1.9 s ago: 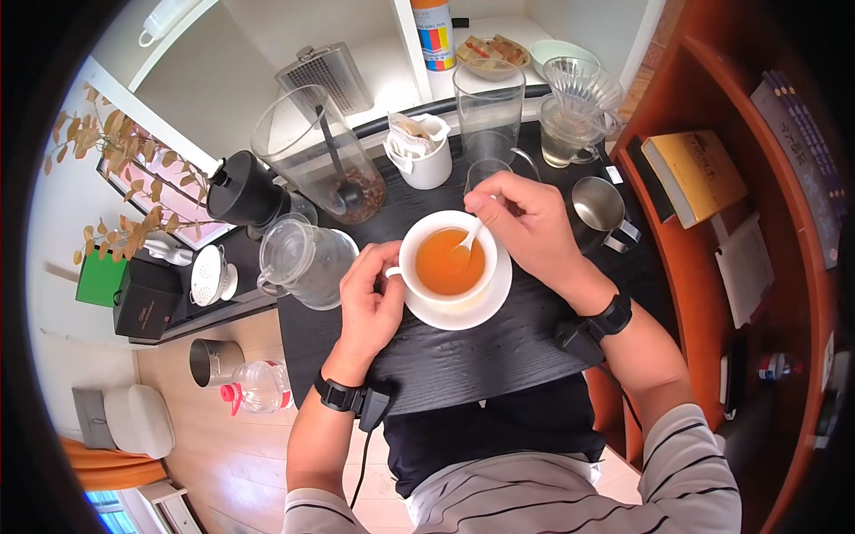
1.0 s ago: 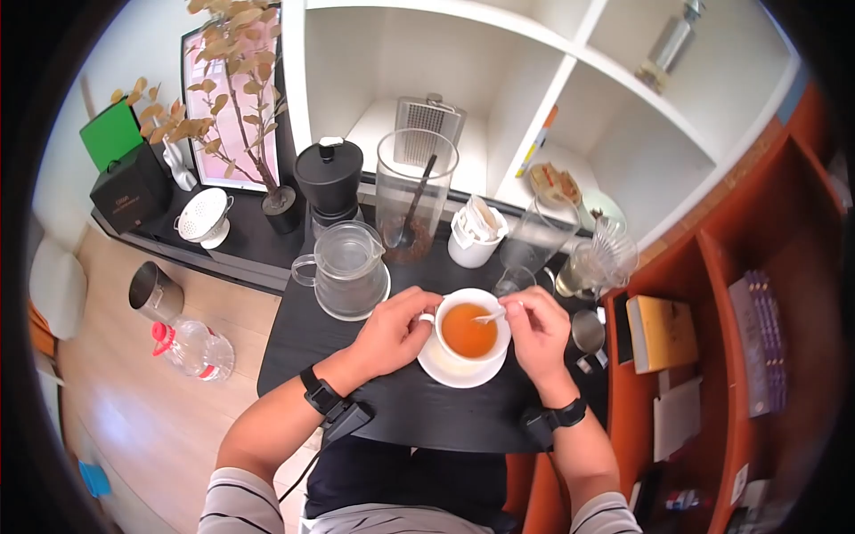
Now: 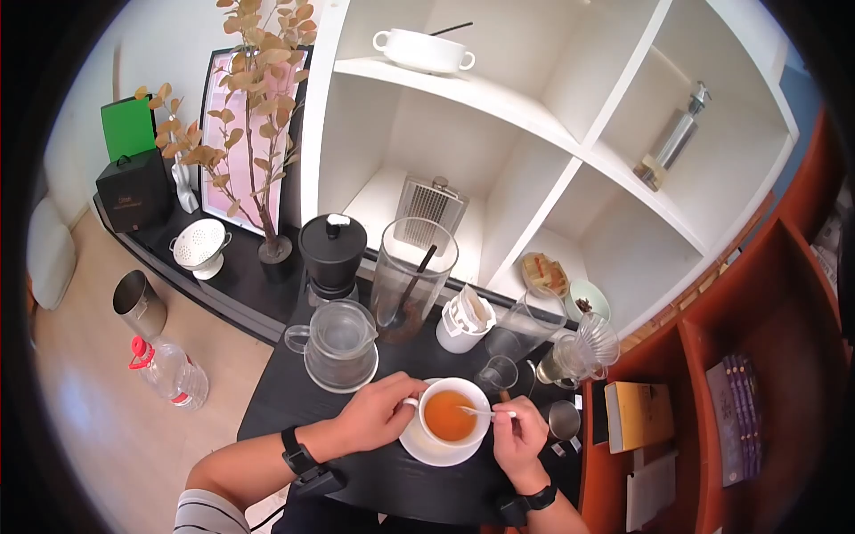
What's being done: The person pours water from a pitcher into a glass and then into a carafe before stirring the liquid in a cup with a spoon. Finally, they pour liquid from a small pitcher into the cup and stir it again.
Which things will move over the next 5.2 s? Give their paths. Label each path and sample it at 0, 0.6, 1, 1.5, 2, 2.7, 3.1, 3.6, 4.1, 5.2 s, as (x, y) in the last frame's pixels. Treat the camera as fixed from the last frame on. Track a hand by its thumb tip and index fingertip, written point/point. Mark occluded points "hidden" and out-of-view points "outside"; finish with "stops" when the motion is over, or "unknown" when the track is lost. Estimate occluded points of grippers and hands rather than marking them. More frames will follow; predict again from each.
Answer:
white spoon: (482, 413) (483, 429) (479, 410) (472, 425) (477, 432) (482, 416) (480, 433) (485, 420) (476, 417) (474, 417)
right hand: (492, 409)/(497, 405) (502, 420)/(499, 420) (483, 425)/(491, 419) (479, 432)/(487, 424) (476, 435)/(485, 427) (482, 428)/(491, 418) (489, 435)/(495, 433) (490, 429)/(495, 422) (480, 433)/(484, 426) (481, 432)/(484, 426)

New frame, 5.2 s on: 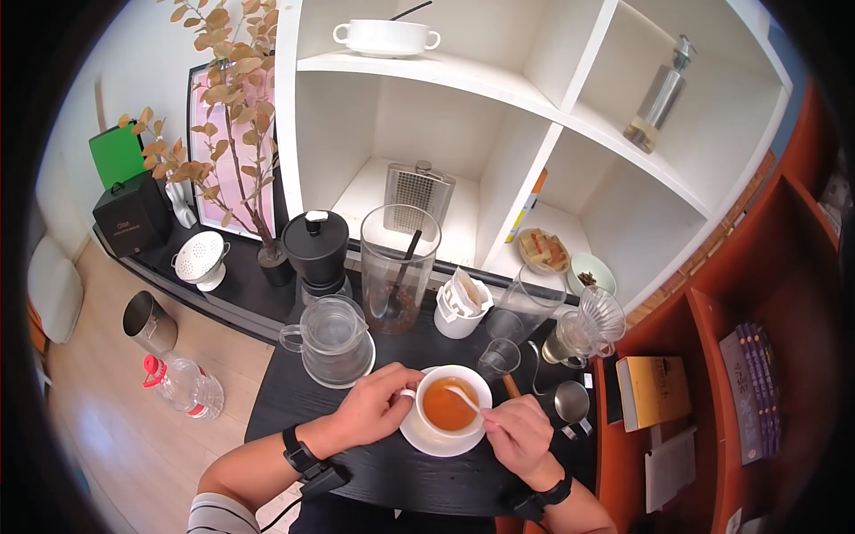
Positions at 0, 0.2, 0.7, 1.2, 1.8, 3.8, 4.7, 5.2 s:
white spoon: (473, 406) (477, 424) (484, 419) (485, 412) (480, 403) (467, 423) (484, 405) (480, 416)
right hand: (481, 420)/(483, 414) (488, 425)/(493, 420) (493, 425)/(496, 421) (488, 422)/(495, 413) (485, 417)/(489, 407) (475, 437)/(474, 424) (492, 411)/(490, 403) (495, 416)/(489, 411)

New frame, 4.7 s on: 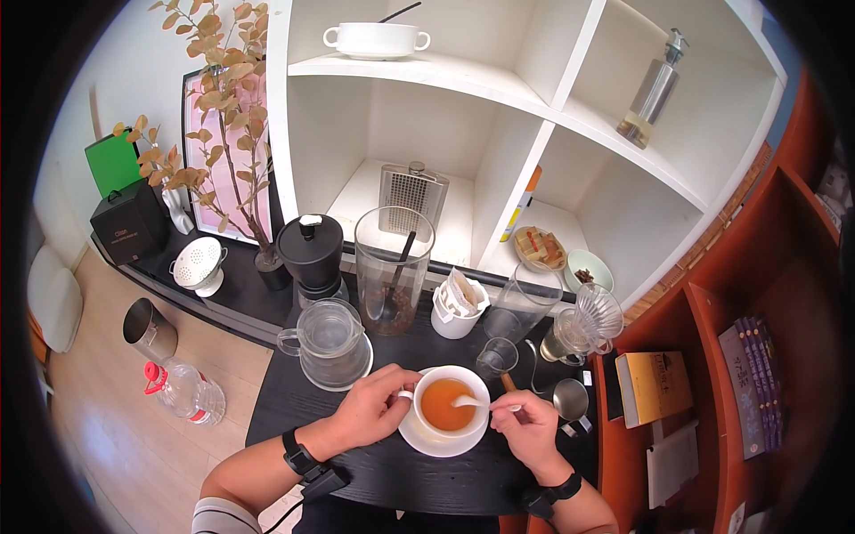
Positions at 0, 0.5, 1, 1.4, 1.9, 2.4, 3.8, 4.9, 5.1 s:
white spoon: (482, 405) (478, 416) (466, 420) (472, 400) (483, 404) (488, 408) (465, 416) (476, 411) (472, 399)
right hand: (490, 410)/(488, 403) (493, 416)/(487, 411) (480, 423)/(474, 414) (488, 411)/(482, 402) (498, 408)/(491, 405) (497, 411)/(492, 406) (481, 422)/(475, 413) (491, 414)/(484, 409) (489, 411)/(481, 405)

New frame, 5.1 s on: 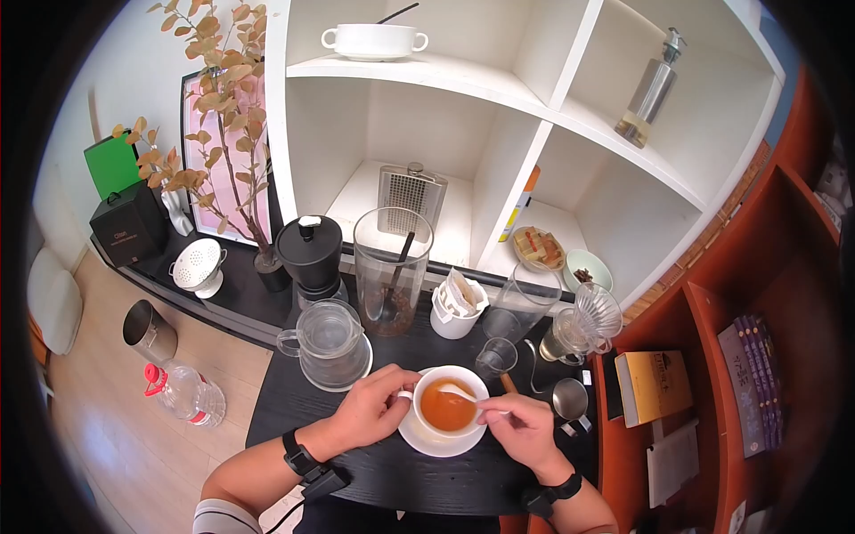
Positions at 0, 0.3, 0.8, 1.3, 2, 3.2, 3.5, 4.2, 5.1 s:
white spoon: (472, 399) (472, 408) (486, 415) (513, 434) (492, 441) (497, 435) (495, 435) (501, 438) (501, 438)
small steel gooseneck pitcher: (568, 400) (568, 400) (568, 400) (568, 400) (568, 400) (568, 400) (568, 400) (559, 404) (545, 389)
right hand: (488, 411)/(481, 405) (491, 415)/(483, 411) (517, 429)/(506, 415) (546, 449)/(534, 439) (501, 456)/(505, 448) (514, 453)/(523, 442) (526, 450)/(535, 448) (581, 430)/(595, 419) (562, 417)/(572, 398)

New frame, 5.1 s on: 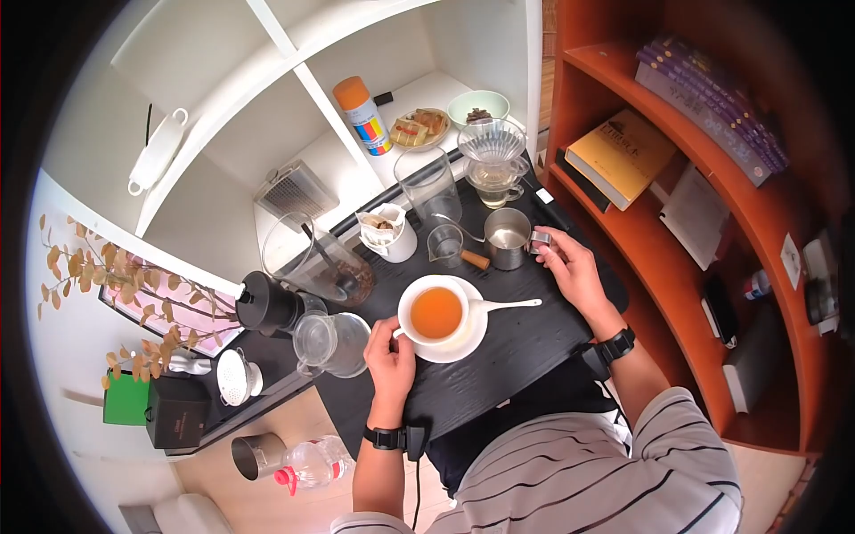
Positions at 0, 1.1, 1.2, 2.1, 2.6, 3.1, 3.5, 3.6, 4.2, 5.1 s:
left hand: (402, 331)/(404, 319) (401, 330)/(402, 320) (401, 331)/(402, 322) (402, 332)/(402, 321) (410, 343)/(405, 332) (411, 347)/(406, 342) (410, 350)/(410, 345) (413, 353)/(413, 348) (441, 363)/(439, 355) (421, 370)/(418, 367)
right hand: (541, 250)/(537, 228) (539, 250)/(541, 232) (540, 249)/(542, 235) (547, 244)/(551, 235) (548, 243)/(551, 232) (549, 241)/(553, 229) (550, 265)/(558, 264) (525, 300)/(529, 300) (461, 360)/(454, 343) (461, 359)/(448, 356)

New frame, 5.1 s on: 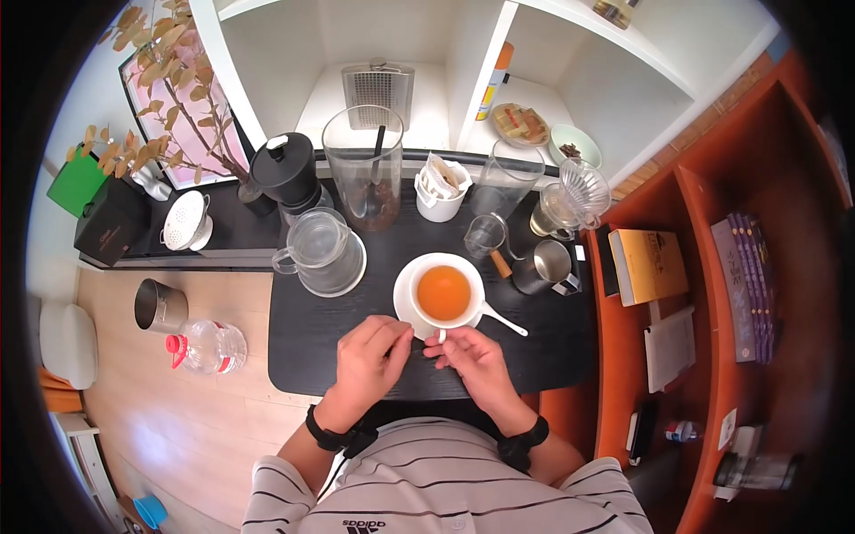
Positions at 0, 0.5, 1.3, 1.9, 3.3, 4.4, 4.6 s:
white teacup: (445, 291) (445, 292) (444, 291) (447, 292) (600, 277) (602, 260) (604, 257)
left hand: (408, 333)/(408, 329) (396, 321)/(389, 312) (400, 301)/(390, 297) stops
right hand: (445, 343)/(433, 334) (448, 337)/(446, 333) (452, 335)/(439, 338) (467, 334)/(455, 341) (628, 316)/(613, 328) (635, 282)/(625, 290) (637, 278)/(627, 288)

